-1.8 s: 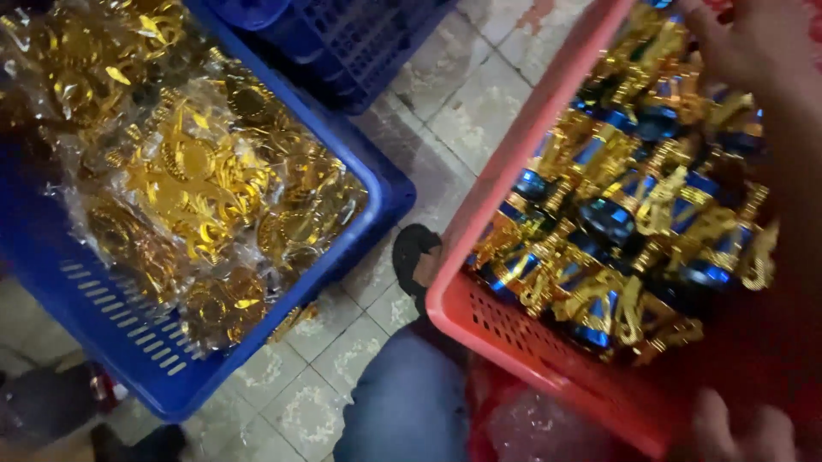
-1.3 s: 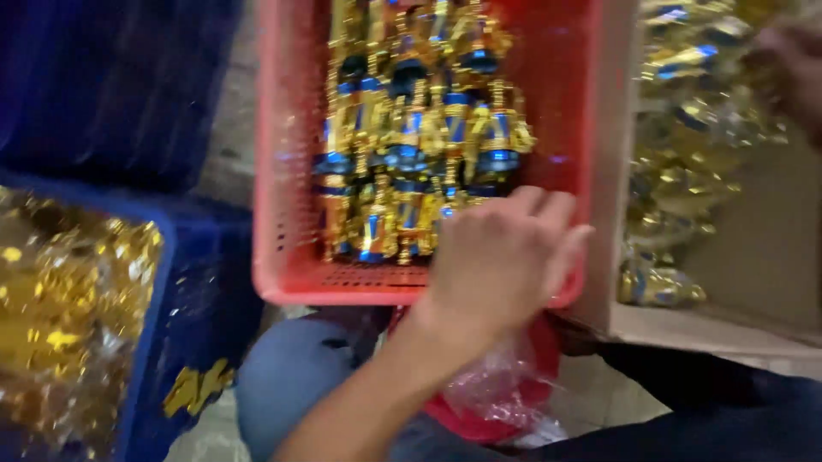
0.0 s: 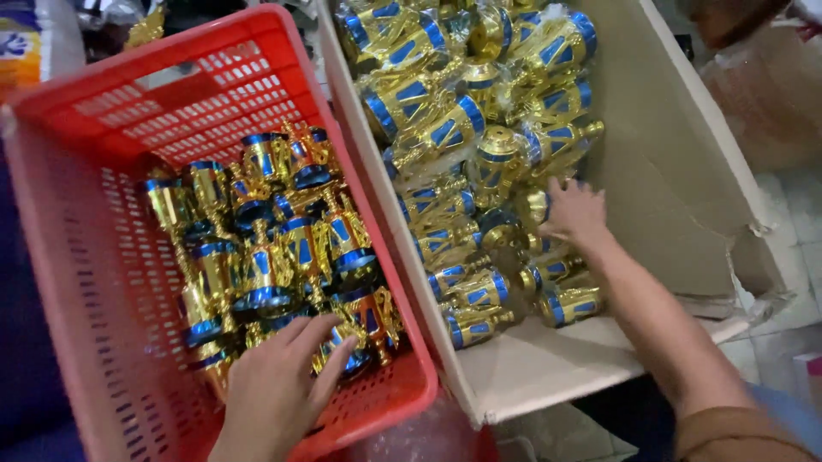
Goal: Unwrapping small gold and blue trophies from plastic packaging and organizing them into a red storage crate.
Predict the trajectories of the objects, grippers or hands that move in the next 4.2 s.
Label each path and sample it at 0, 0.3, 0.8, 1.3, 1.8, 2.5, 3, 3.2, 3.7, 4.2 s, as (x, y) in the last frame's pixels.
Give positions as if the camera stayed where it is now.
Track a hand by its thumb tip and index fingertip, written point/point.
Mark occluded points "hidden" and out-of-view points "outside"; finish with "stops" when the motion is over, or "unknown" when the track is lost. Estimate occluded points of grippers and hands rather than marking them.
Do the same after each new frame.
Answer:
gold and blue trophy: (542, 216) (557, 224) (437, 375) (379, 354) (398, 343) (401, 337) (428, 366) (425, 371) (392, 346) (423, 333)
clear plastic bag: (542, 218) (557, 236) (439, 381) (388, 368) (409, 352) (408, 347) (428, 362) (426, 360) (405, 350) (434, 327)
left hand: (354, 342)/(342, 322) (373, 353)/(361, 330) outside/(381, 330) (414, 361)/(334, 305) (422, 354)/(361, 297) (417, 349)/(358, 296) (428, 362)/(419, 357) (414, 356)/(411, 356) (362, 339)/(364, 335) (386, 359)/(384, 353)
right hand: (525, 229)/(545, 182) (554, 231)/(556, 203) (488, 355)/(453, 283) (438, 352)/(434, 321) (452, 349)/(446, 332) (447, 335)/(453, 330) (439, 364)/(438, 354) (450, 375)/(437, 352) (469, 379)/(471, 354) (460, 314)/(454, 303)

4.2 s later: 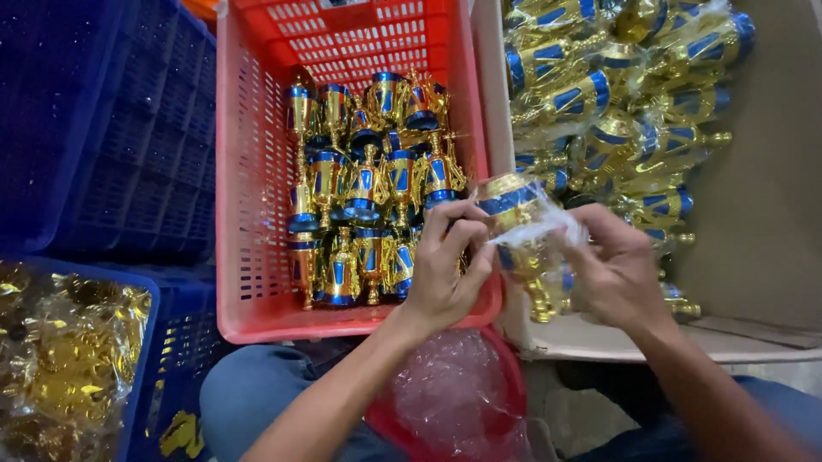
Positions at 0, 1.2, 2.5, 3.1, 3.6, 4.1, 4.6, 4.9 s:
gold and blue trophy: (520, 237) (523, 271) (440, 229) (454, 264) (453, 270) (640, 138) (608, 152) (579, 162)
clear plastic bag: (532, 235) (520, 262) (516, 238) (512, 242) (502, 245) (447, 302) (441, 376) (444, 374)
left hand: (489, 241)/(486, 239) (468, 224)/(461, 246) (555, 316)/(535, 316) (419, 207)/(433, 194) (404, 205)/(419, 202) (397, 232)/(428, 251) (453, 448)/(479, 398) (463, 390)/(465, 360)
right hand: (556, 234)/(550, 228) (562, 241)/(571, 248) (490, 258)/(457, 245) (457, 280)/(478, 195) (450, 278)/(459, 225) (670, 140)/(725, 105) (646, 164)/(686, 118) (617, 171)/(639, 155)

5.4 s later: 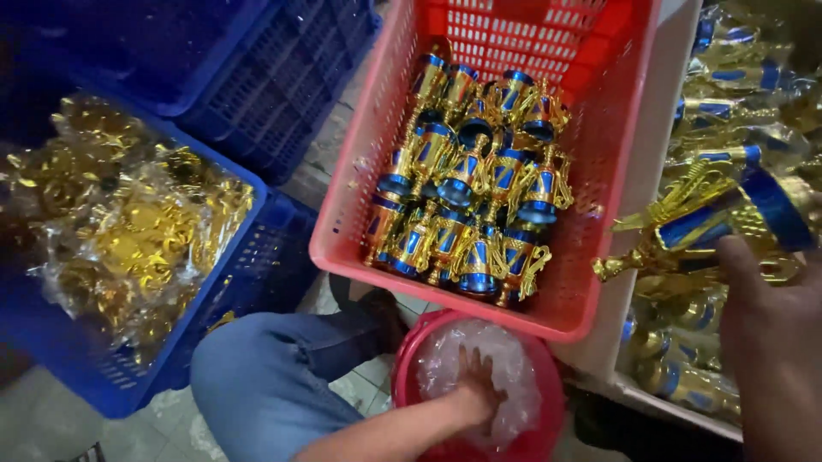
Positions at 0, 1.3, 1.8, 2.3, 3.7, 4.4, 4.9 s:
gold and blue trophy: (717, 221) (455, 98) (460, 97) (453, 94) stops
gold and blue trophy: hidden hidden hidden hidden (760, 234) (712, 328) (642, 304)
clear plastic bag: hidden hidden hidden hidden (758, 236) (699, 319) (643, 296)
right hand: (730, 235)/(775, 236) (498, 115)/(434, 110) (497, 125)/(438, 119) (578, 81)/(560, 65) (772, 237)/(781, 262) (742, 323)/(755, 345) (645, 315)/(665, 280)

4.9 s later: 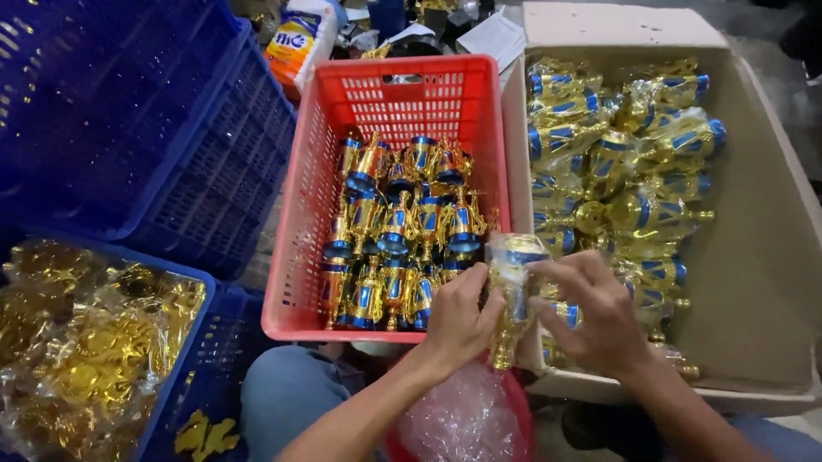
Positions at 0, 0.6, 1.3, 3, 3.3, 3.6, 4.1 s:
gold and blue trophy: (514, 289) (527, 281) (547, 294) (531, 256) (552, 254) (511, 289) (507, 297)
clear plastic bag: (512, 282) (536, 275) (562, 282) (579, 267) (606, 273) (586, 286) (571, 276)
left hand: (504, 287)/(495, 296) (504, 264)/(498, 278) (528, 271)/(519, 262) (592, 332)/(595, 329) (516, 264)/(512, 257) (485, 233)/(497, 232) (450, 235)/(467, 252)
right hand: (534, 299)/(533, 267) (556, 265)/(561, 277) (575, 271)/(566, 240) (587, 285)/(557, 247) (546, 301)/(565, 222) (507, 305)/(515, 230) (509, 302)/(516, 238)

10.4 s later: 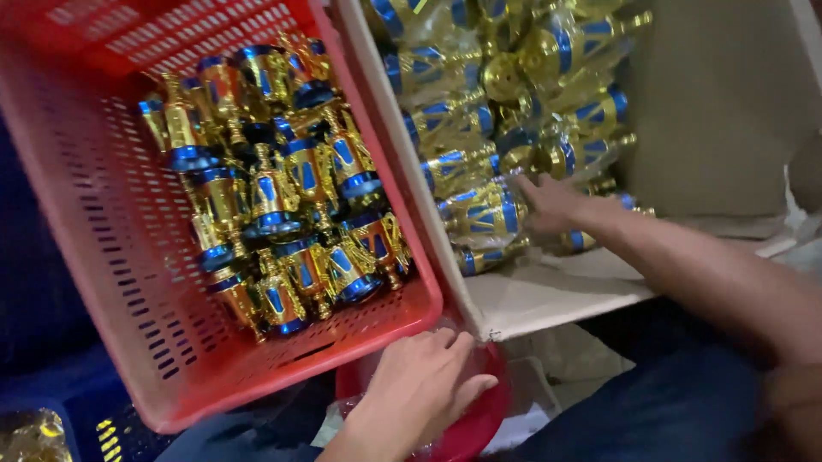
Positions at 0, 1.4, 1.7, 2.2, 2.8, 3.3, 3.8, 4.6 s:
gold and blue trophy: (482, 212) (499, 265) (466, 276) (448, 301) (457, 301) (442, 293) (439, 332) (350, 324)
clear plastic bag: (482, 212) (507, 270) (472, 282) (455, 291) (460, 291) (457, 281) (450, 316) (396, 295)
left hand: (495, 379)/(462, 359) (528, 350)/(512, 311) (503, 332)/(493, 314) (479, 291)/(456, 294) (464, 315)/(443, 323) (429, 309)/(406, 289) (379, 294)/(393, 304) (395, 370)/(405, 383)
right hand: (524, 227)/(507, 183) (537, 240)/(499, 186) (469, 276)/(446, 225) (478, 299)/(462, 243) (483, 268)/(473, 252) (491, 236)/(474, 225) (458, 246)/(464, 226) (467, 301)/(481, 311)

